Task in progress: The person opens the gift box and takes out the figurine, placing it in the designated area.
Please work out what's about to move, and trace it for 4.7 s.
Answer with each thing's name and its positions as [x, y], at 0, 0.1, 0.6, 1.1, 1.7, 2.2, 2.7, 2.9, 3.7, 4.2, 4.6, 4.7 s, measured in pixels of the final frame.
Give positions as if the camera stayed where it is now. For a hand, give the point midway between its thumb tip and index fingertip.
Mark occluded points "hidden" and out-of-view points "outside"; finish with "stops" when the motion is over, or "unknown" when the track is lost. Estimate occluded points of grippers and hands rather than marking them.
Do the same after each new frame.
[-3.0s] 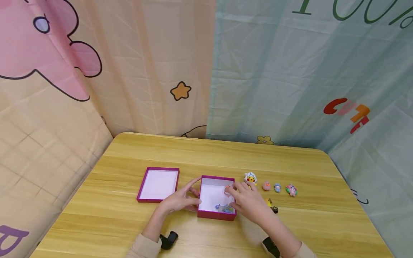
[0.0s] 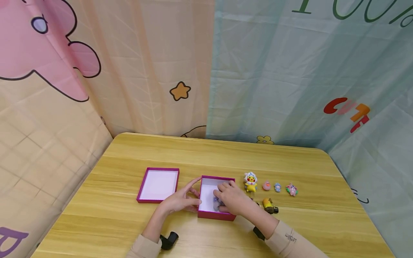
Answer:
blue-grey figurine: [219, 203] [218, 202] [218, 197] [223, 188] [243, 186] [263, 191] [282, 200] [284, 205] [286, 211] stops
right hand: [215, 205] [215, 204] [215, 199] [221, 190] [241, 187] [261, 192] [280, 201] [283, 206] [285, 211] stops

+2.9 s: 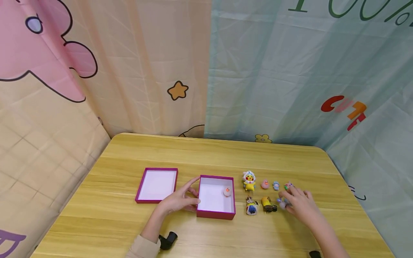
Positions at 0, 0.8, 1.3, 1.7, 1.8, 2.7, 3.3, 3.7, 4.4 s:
right hand: [282, 204] [284, 209] [283, 206] [284, 209] [285, 209] [282, 209] [281, 209] [280, 201] [246, 184]

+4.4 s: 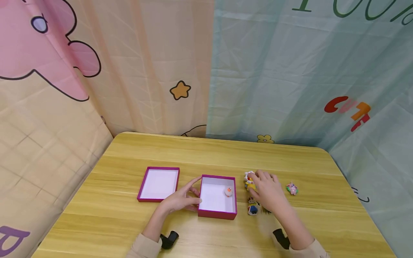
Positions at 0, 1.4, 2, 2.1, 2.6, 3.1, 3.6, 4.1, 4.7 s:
right hand: [248, 184] [225, 189] [227, 190] [227, 190] [227, 194] [223, 192] [221, 192] [220, 190] [227, 186]

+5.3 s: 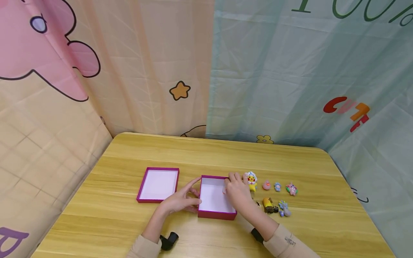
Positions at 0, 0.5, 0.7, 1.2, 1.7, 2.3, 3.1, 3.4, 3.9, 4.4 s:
small pale pink and white figurine: [225, 191] [225, 192] [225, 191] [231, 181] [257, 177] [286, 193] [301, 211] [300, 212] [300, 212] hidden
right hand: [227, 187] [227, 187] [225, 187] [232, 181] [256, 180] [287, 193] [303, 211] stops

